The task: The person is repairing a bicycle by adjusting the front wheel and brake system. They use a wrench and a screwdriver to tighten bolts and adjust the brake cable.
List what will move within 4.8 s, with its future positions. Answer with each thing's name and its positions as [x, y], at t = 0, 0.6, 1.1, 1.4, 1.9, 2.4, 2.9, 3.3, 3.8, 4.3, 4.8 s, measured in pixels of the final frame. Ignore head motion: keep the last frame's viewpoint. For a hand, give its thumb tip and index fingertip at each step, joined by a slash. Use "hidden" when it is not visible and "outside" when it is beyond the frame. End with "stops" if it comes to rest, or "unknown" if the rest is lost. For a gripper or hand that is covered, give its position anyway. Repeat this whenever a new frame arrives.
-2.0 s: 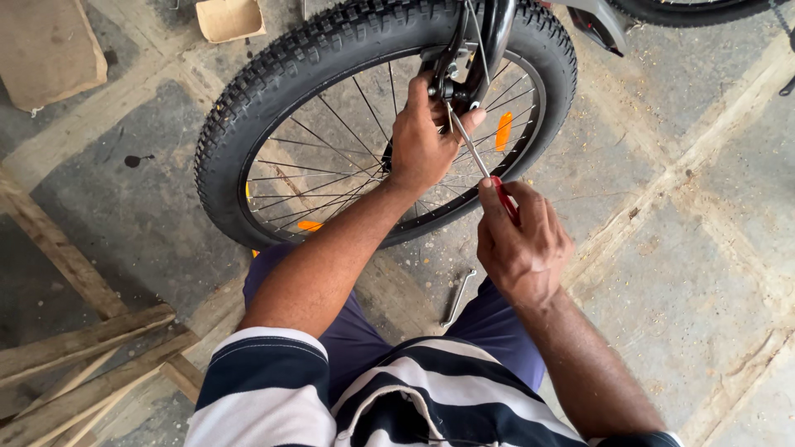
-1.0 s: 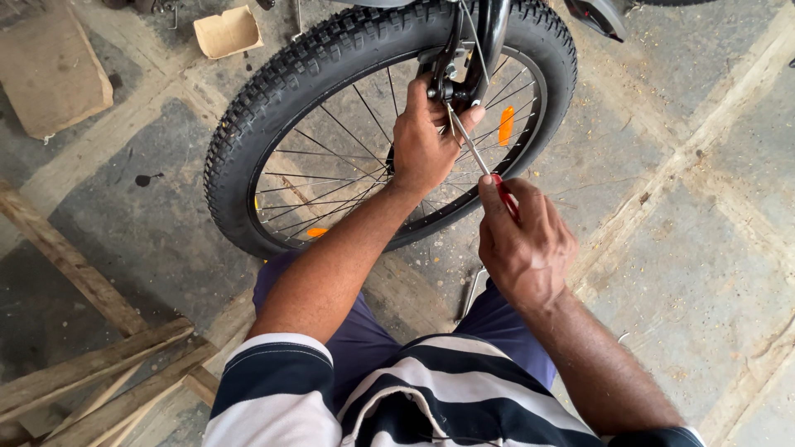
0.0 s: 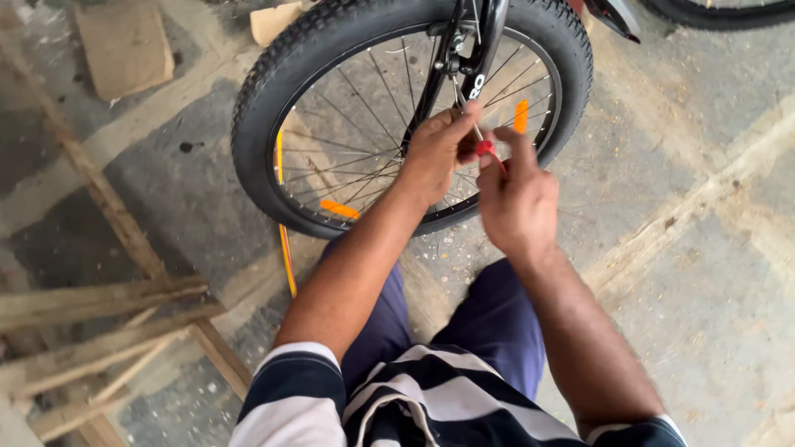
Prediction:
red-handled screwdriver: [483, 145] [497, 161] [494, 163] [498, 167] [489, 157] [497, 147] [505, 136] [497, 159] [494, 156] [497, 161] [503, 159]
left hand: [478, 106]/[474, 122] [471, 126]/[449, 89] [496, 111]/[464, 66] [494, 112]/[461, 67] [475, 108]/[447, 65] [475, 107]/[441, 64] [498, 103]/[468, 66] [500, 101]/[471, 66] [488, 149]/[500, 152] [500, 143]/[495, 143] [499, 139]/[508, 132]
right hand: [486, 161]/[497, 135] [496, 177]/[507, 155] [492, 175]/[504, 159] [502, 176]/[507, 162] [493, 180]/[508, 173] unknown

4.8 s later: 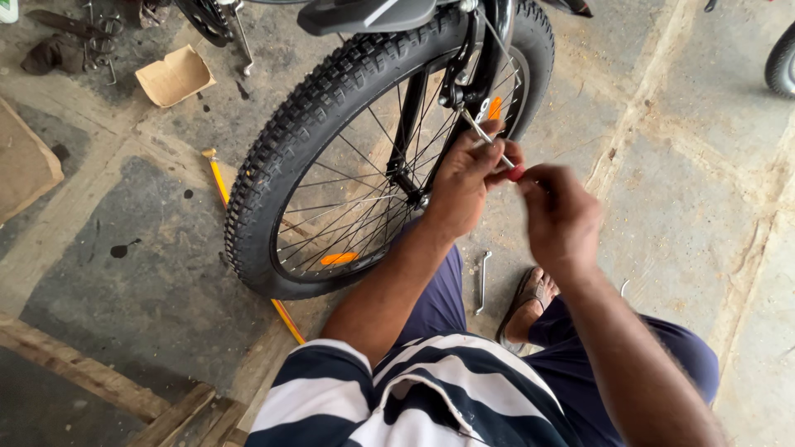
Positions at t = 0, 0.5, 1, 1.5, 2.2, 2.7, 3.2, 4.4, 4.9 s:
left hand: [497, 148]/[500, 138] [478, 143]/[475, 140] [483, 116]/[450, 81] [482, 115]/[450, 83] [481, 114]/[448, 82] [481, 113]/[450, 82] [478, 112]/[448, 81] [479, 111]/[450, 91] [481, 111]/[451, 86]
right hand: [522, 178]/[530, 166] [515, 183]/[526, 169] [518, 172]/[523, 162] [518, 186]/[508, 175] [512, 179]/[516, 166] [515, 177]/[520, 158] [514, 172]/[520, 157] [511, 171]/[522, 155] [516, 171]/[520, 151]

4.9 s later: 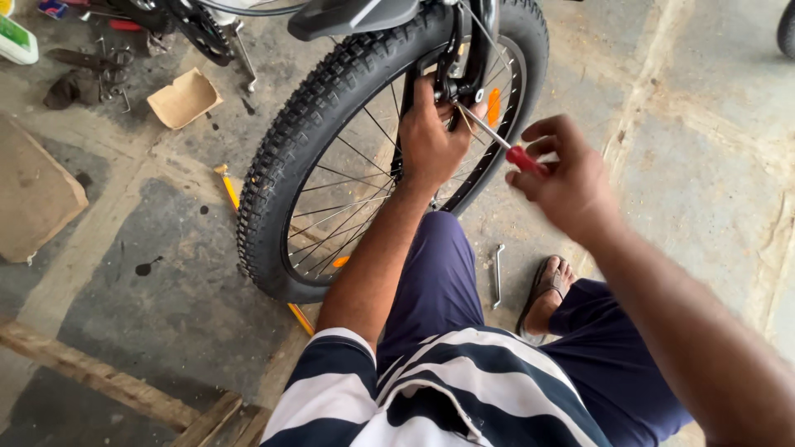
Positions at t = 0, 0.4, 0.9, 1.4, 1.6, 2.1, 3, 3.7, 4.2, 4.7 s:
red-handled screwdriver: [511, 150] [510, 149] [514, 161] [556, 168] [556, 166] [557, 176] [470, 299] stops
silver ring wrench: [497, 276] [497, 276] [497, 276] [497, 276] [497, 276] [497, 276] [501, 271] [508, 249] [487, 195] [462, 162]
bicycle front wheel with fork and mudguard: [394, 159] [394, 159] [394, 159] [394, 159] [394, 159] [394, 159] [408, 150] [411, 150] [412, 159] [425, 173]
left hand: [480, 102]/[448, 80] [480, 105]/[445, 80] [449, 100]/[441, 69] [445, 78]/[451, 79] [443, 82]/[448, 77] [430, 116]/[415, 94] [316, 163]/[248, 126] [318, 155]/[250, 118] [314, 149]/[245, 114] [378, 185]/[307, 146]
right hand: [519, 158]/[521, 138] [518, 153]/[520, 138] [519, 176]/[532, 156] [548, 185]/[564, 163] [547, 186]/[563, 164] [544, 194]/[554, 180] [480, 310]/[481, 276] [495, 246]/[492, 240] [470, 189]/[469, 182] [435, 163]/[438, 144]

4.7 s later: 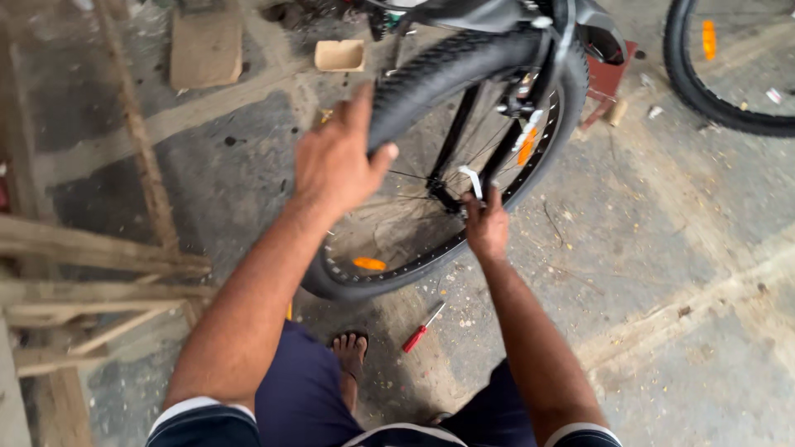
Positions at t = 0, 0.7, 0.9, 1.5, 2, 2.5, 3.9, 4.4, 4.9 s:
silver ring wrench: [476, 186] [556, 209] [575, 226] [553, 252] [635, 141] [608, 147] hidden outside [666, 6]
bicycle front wheel with fork and mudguard: [441, 174] [509, 214] [512, 221] [504, 226] [507, 216] stops
black brake cable: hidden hidden [699, 24] [729, 15] outside outside outside outside outside
left hand: [394, 149]/[360, 83] [489, 162]/[507, 149] [519, 94]/[518, 45] [580, 1]/outside outside outside/[571, 5] outside/[605, 13] [599, 5]/[611, 16] outside/[594, 8]
right hand: [466, 188]/[481, 179] [502, 238]/[564, 172] [516, 254]/[578, 193] [501, 285]/[566, 238] [624, 166]/[611, 164] [605, 77]/[594, 85] outside unknown

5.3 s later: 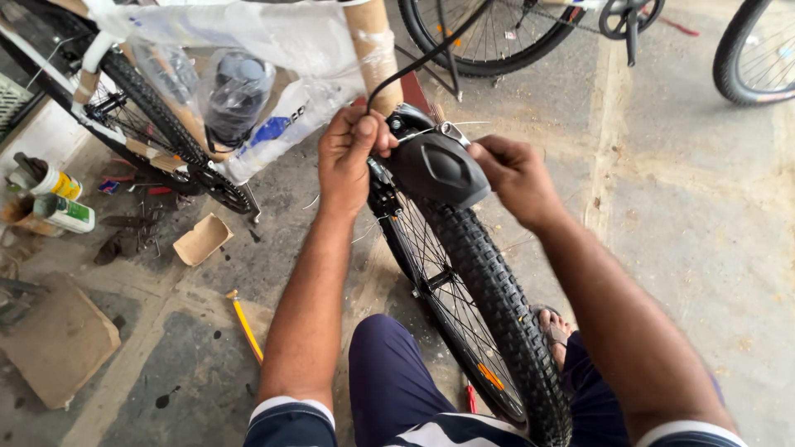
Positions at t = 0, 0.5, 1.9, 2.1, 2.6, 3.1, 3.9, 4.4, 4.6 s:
silver ring wrench: [466, 143] [491, 214] [489, 121] [496, 117] [486, 107] [399, 85] [396, 96] [397, 97] [387, 107]
black brake cable: [429, 55] [419, 65] [443, 52] [445, 54] [439, 61] [448, 53] [458, 66] stops
left hand: [369, 121]/[377, 121] [371, 124]/[381, 120] [383, 109]/[392, 107] [385, 108]/[394, 104] [385, 107]/[389, 101] [389, 104]/[383, 100] [399, 152]/[389, 138] [401, 143]/[376, 117] [401, 144]/[375, 118]
right hand: [475, 148]/[466, 158] [451, 154]/[445, 148] [452, 112]/[450, 128] [456, 113]/[458, 124] [442, 122]/[462, 117] [390, 133]/[403, 110] [383, 126]/[387, 114] [383, 125]/[384, 112] [382, 132]/[378, 120]

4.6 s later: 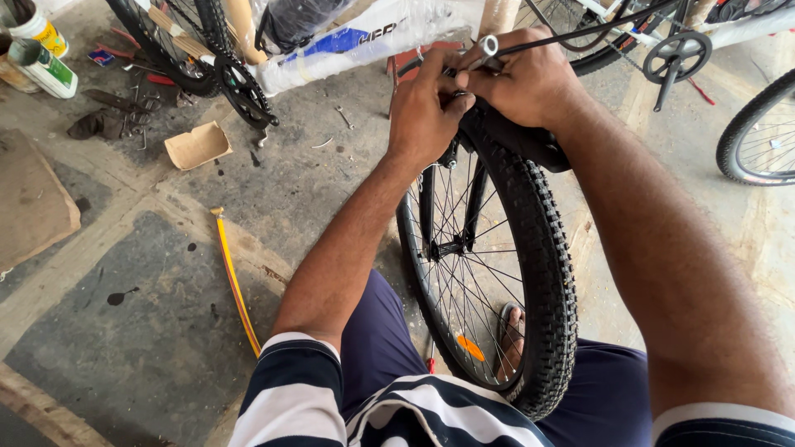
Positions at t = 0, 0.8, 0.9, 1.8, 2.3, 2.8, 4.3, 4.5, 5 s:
silver ring wrench: [479, 55] [467, 73] [467, 70] [565, 114] [551, 101] [562, 110] [612, 129] [610, 105] [599, 157]
black brake cable: [559, 38] [543, 35] [542, 34] [593, 86] [545, 96] [502, 96] [537, 102] [539, 108] [560, 96]
left hand: [471, 99]/[457, 63] [465, 101]/[456, 59] [468, 101]/[457, 62] [453, 101]/[457, 84] [429, 101]/[439, 77] [520, 97]/[509, 85] [518, 87]/[522, 78] [523, 85]/[519, 78] [521, 81]/[524, 76]
right hand: [464, 78]/[463, 65] [460, 90]/[463, 75] [460, 90]/[460, 72] [554, 116]/[548, 112] [520, 108]/[516, 98] [515, 99]/[519, 94] [515, 122]/[519, 132] [517, 107]/[519, 112] [516, 105]/[514, 109]

